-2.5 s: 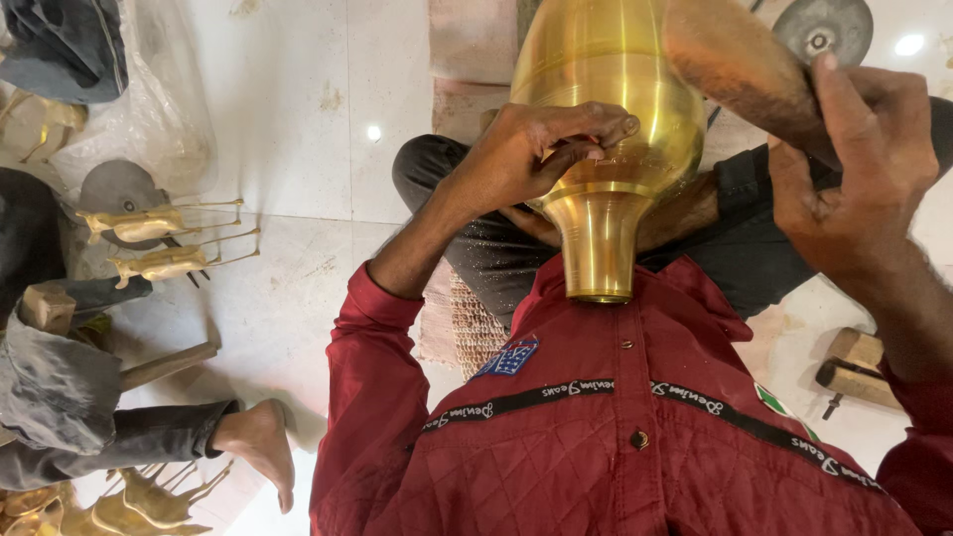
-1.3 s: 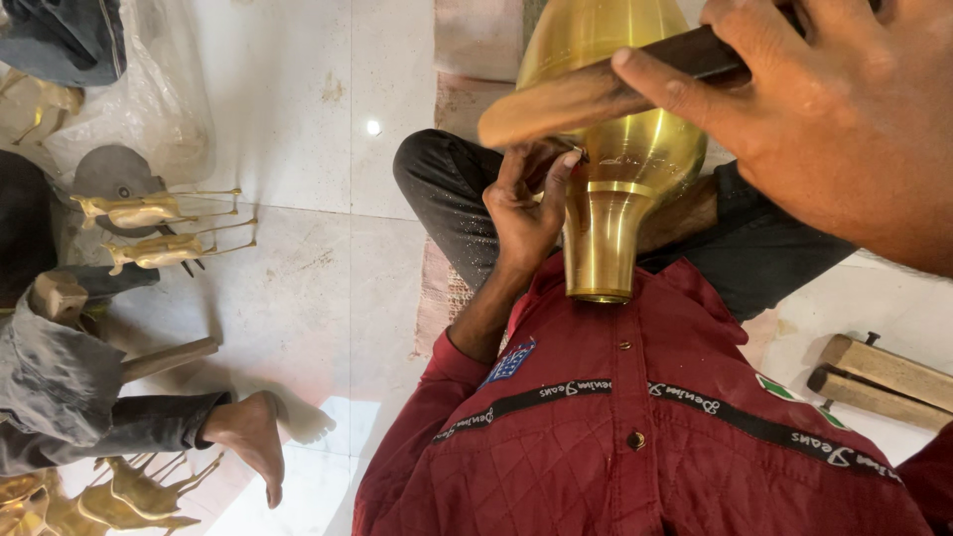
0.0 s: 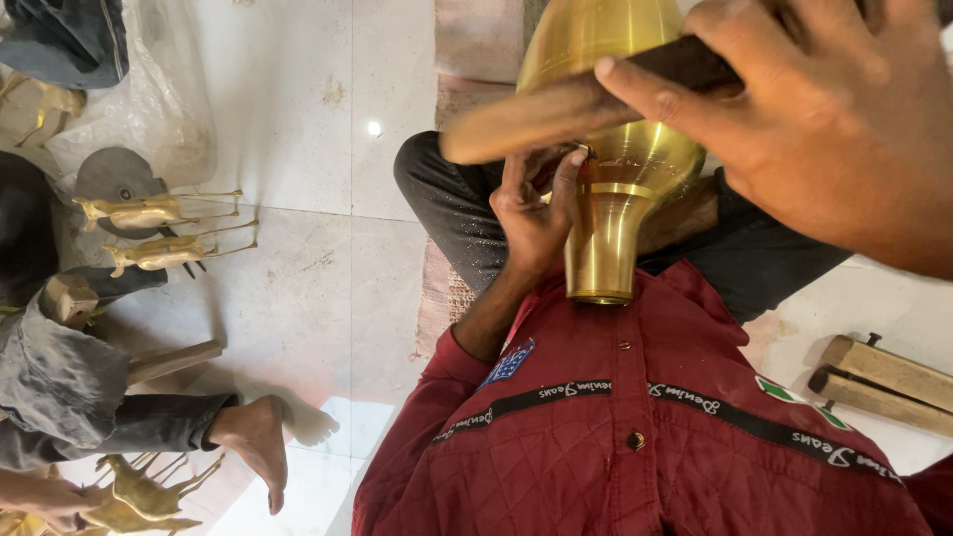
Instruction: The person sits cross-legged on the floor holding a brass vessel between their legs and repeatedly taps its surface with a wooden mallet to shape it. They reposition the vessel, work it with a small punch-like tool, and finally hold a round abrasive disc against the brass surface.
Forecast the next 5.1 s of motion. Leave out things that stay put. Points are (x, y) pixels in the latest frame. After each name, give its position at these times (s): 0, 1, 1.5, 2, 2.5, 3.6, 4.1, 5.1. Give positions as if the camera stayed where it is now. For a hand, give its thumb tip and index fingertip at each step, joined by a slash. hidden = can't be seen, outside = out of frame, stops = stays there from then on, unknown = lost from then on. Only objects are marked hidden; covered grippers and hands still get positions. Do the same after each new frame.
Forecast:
wooden mallet stick: (648, 86) (752, 140) (741, 193) (727, 173) (814, 192) (723, 170) (780, 164) (708, 98)
small metal punch: (560, 153) (627, 150) (644, 173) (658, 160) (656, 163) (640, 146) (637, 151) (580, 136)
left hand: (574, 159)/(557, 136) (604, 162)/(645, 135) (622, 172)/(673, 164) (633, 163)/(690, 144) (630, 170)/(675, 148) (613, 157)/(653, 126) (612, 160)/(646, 130) (577, 159)/(573, 122)
right hand: (713, 99)/(629, 71) (800, 187)/(786, 137) (738, 228)/(773, 195) (721, 222)/(756, 175) (752, 228)/(810, 190) (729, 219)/(759, 169) (758, 206)/(818, 151) (794, 144)/(733, 84)

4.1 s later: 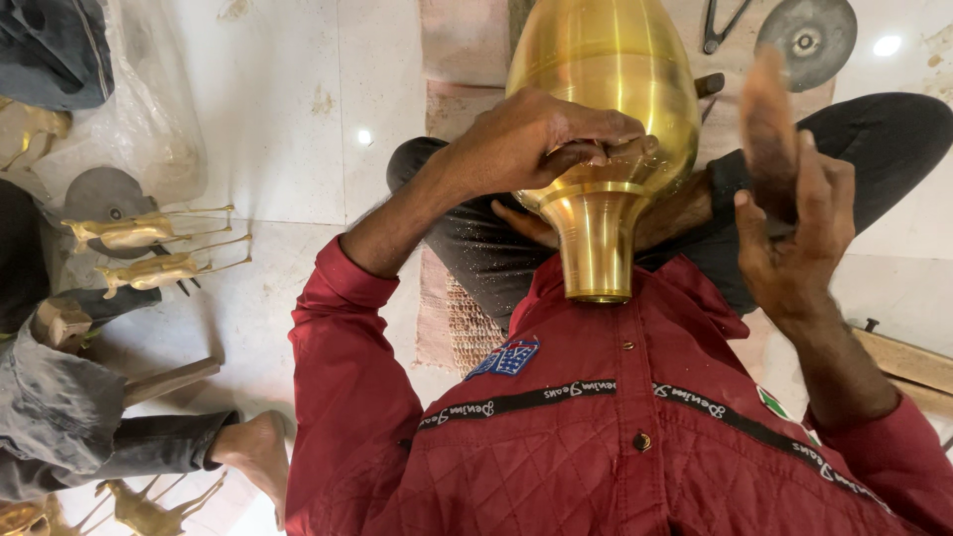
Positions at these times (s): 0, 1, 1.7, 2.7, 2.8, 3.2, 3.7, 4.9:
wooden mallet stick: (771, 156) (698, 93) (732, 152) (733, 194) (744, 199) (735, 202) (751, 202) (767, 180)
small metal punch: (628, 149) (571, 137) (615, 155) (617, 171) (619, 175) (617, 180) (612, 182) (619, 159)
left hand: (604, 159)/(636, 127) (569, 159)/(564, 123) (594, 166)/(626, 134) (595, 184)/(640, 155) (588, 184)/(638, 162) (589, 182)/(638, 163) (589, 179)/(636, 165) (596, 169)/(634, 140)
right hand: (751, 199)/(808, 142) (785, 136)/(722, 79) (778, 203)/(777, 150) (752, 205)/(756, 177) (752, 213)/(779, 181) (753, 216)/(770, 190) (748, 213)/(772, 189) (760, 201)/(803, 158)

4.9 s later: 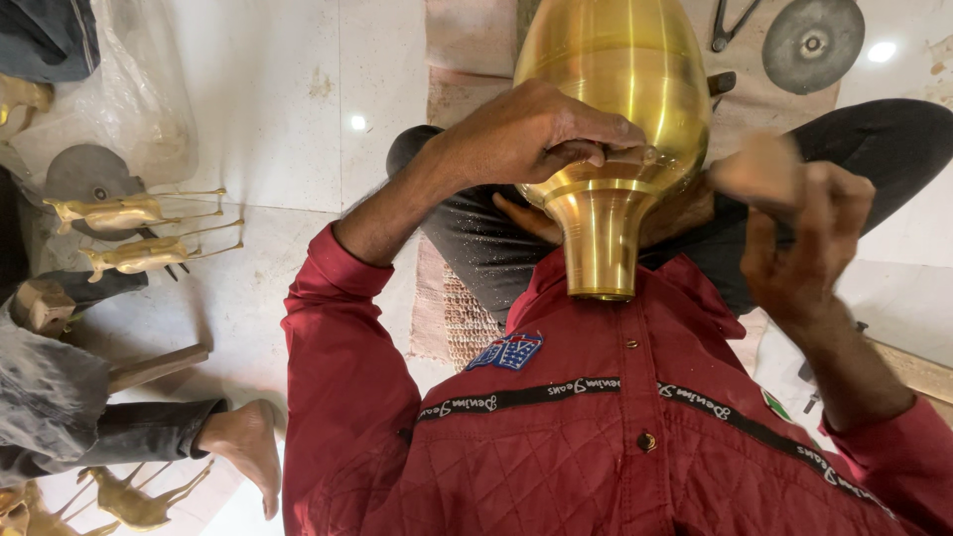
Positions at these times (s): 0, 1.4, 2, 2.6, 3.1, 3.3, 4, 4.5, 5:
wooden mallet stick: (771, 182) (709, 89) (693, 51) (649, 75) (667, 75) (692, 81) (729, 116) (704, 115) (675, 78)
small metal punch: (625, 155) (595, 131) (577, 141) (561, 145) (556, 137) (558, 130) (607, 143) (584, 149) (583, 136)
left hand: (601, 164)/(642, 136) (566, 151)/(598, 105) (569, 158)/(569, 120) (570, 158)/(568, 132) (563, 155)/(546, 121) (561, 139)/(551, 101) (589, 155)/(622, 126) (583, 153)/(604, 132) (567, 157)/(583, 117)
right hand: (762, 202)/(809, 161) (806, 131)/(767, 79) (759, 113)/(757, 13) (737, 104)/(662, 62) (777, 114)/(684, 60) (779, 124)/(737, 75) (786, 149)/(774, 108) (765, 131)/(734, 103) (747, 107)/(700, 66)

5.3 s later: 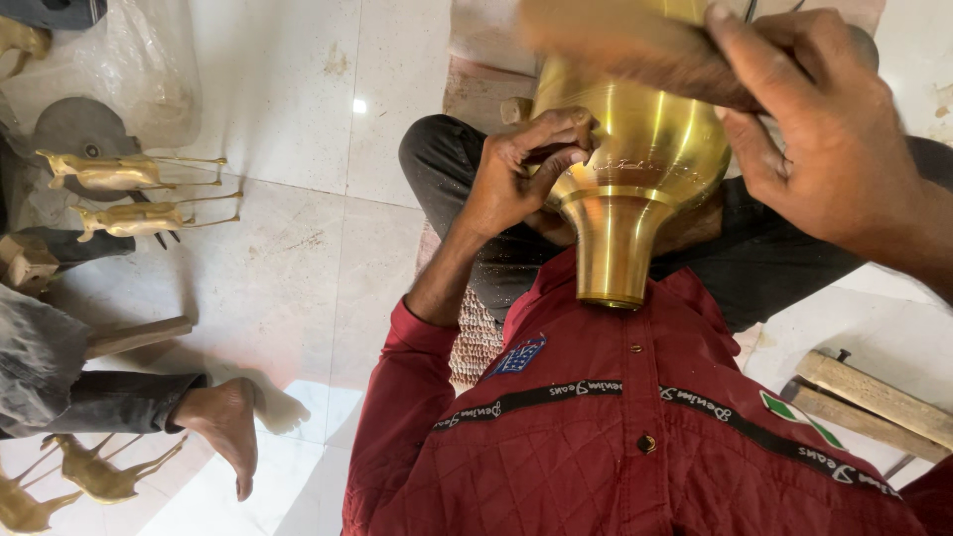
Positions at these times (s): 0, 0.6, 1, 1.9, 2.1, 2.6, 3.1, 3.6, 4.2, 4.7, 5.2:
wooden mallet stick: (685, 57) (650, 56) (620, 76) (696, 65) (694, 51) (595, 68) (635, 55) (700, 101) (803, 176) (735, 171) (803, 177)
small metal punch: (587, 137) (554, 145) (546, 155) (536, 150) (536, 151) (540, 150) (552, 137) (574, 150) (626, 166) stops
left hand: (575, 160)/(583, 116) (563, 165)/(543, 129) (564, 167)/(547, 145) (560, 165)/(537, 144) (558, 164)/(535, 138) (558, 163)/(532, 137) (569, 157)/(551, 126) (581, 163)/(588, 141) (592, 181)/(634, 146) (614, 169)/(650, 161) (608, 167)/(645, 143)
right hand: (766, 115)/(686, 71) (674, 86)/(625, 59) (636, 106)/(590, 66) (706, 87)/(666, 48) (698, 73)/(652, 43) (649, 92)/(562, 67) (687, 75)/(614, 47) (791, 147)/(728, 97) (790, 206)/(836, 152) (756, 217)/(768, 170) (777, 204)/(839, 164)

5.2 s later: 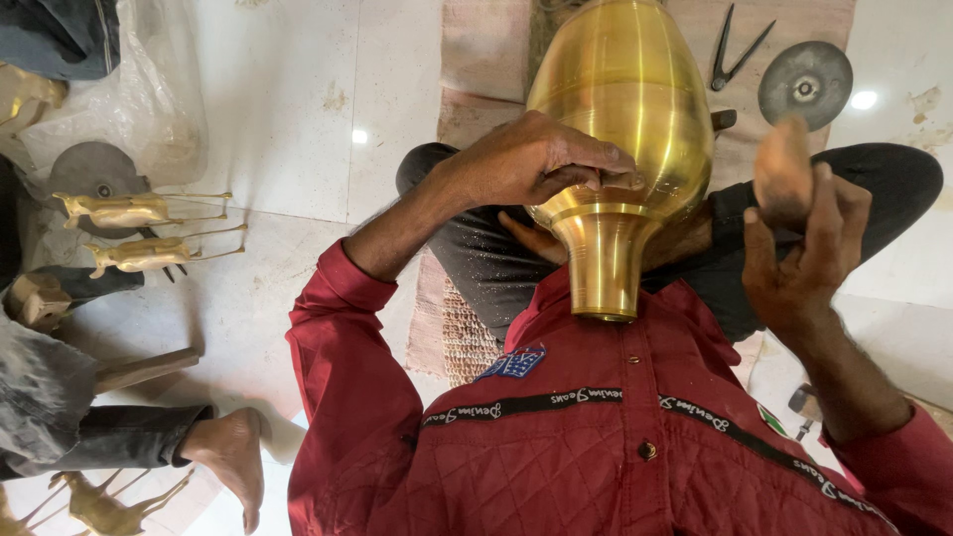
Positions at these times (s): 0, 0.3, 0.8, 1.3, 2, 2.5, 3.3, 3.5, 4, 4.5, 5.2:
wooden mallet stick: (786, 186) (771, 181) (702, 170) (737, 164) (718, 169) (754, 171) (741, 167) (743, 154) (808, 99) (712, 128) (747, 196)
small metal punch: (619, 180) (612, 178) (580, 173) (463, 128) (465, 127) (574, 154) (640, 168) (640, 160) (612, 155) (595, 162) (638, 185)
left hand: (597, 185)/(631, 161) (585, 183)/(621, 160) (577, 180)/(606, 151) (472, 135)/(456, 116) (468, 136)/(460, 116) (594, 173)/(606, 152) (626, 177)/(666, 153) (618, 173)/(659, 138) (596, 180)/(613, 131) (593, 183)/(600, 142) (618, 194)/(659, 165)
right hand: (764, 213)/(819, 172) (760, 210)/(780, 165) (754, 201)/(727, 161) (696, 200)/(710, 177) (695, 179)/(684, 183) (713, 216)/(723, 196) (774, 225)/(787, 173) (778, 203)/(781, 150) (825, 166)/(878, 88) (782, 165)/(748, 116) (781, 235)/(785, 198)

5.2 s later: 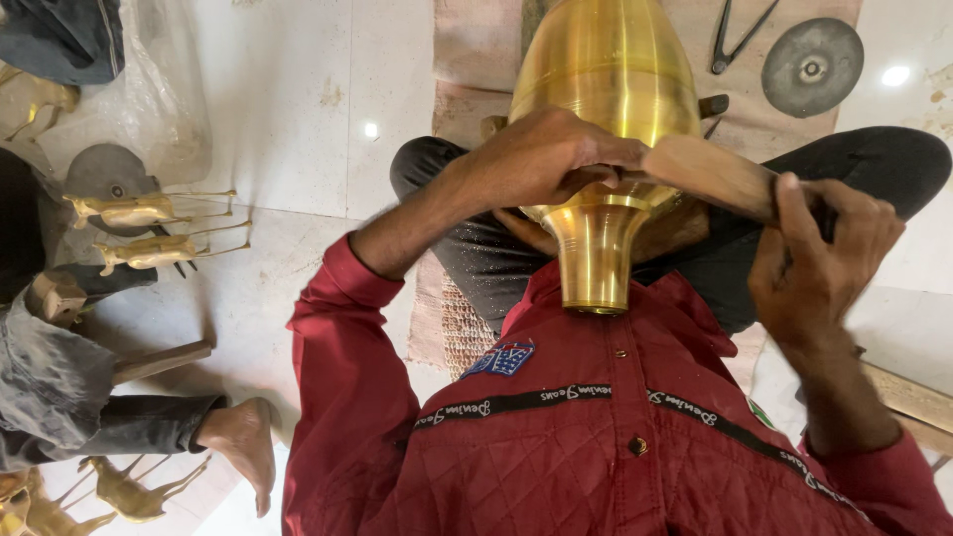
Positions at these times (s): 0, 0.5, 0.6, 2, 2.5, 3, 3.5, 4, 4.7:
wooden mallet stick: (744, 185) (796, 233) (797, 237) (763, 180) (735, 168) (745, 155) (741, 95) (673, 83) (617, 110)
small metal punch: (631, 176) (641, 191) (643, 189) (631, 163) (638, 169) (620, 160) (604, 142) (574, 151) (549, 169)
left hand: (612, 185)/(652, 155) (604, 181)/(664, 175) (609, 182)/(666, 172) (602, 174)/(635, 144) (598, 168)/(655, 152) (605, 165)/(639, 138) (586, 168)/(601, 119) (574, 177)/(572, 147) (566, 184)/(545, 158)
right hand: (781, 225)/(782, 187) (777, 239)/(825, 217) (763, 238)/(786, 212) (777, 225)/(806, 175) (784, 219)/(777, 171) (815, 196)/(795, 155) (808, 140)/(798, 77) (784, 109)/(689, 71) (725, 117)/(635, 92)

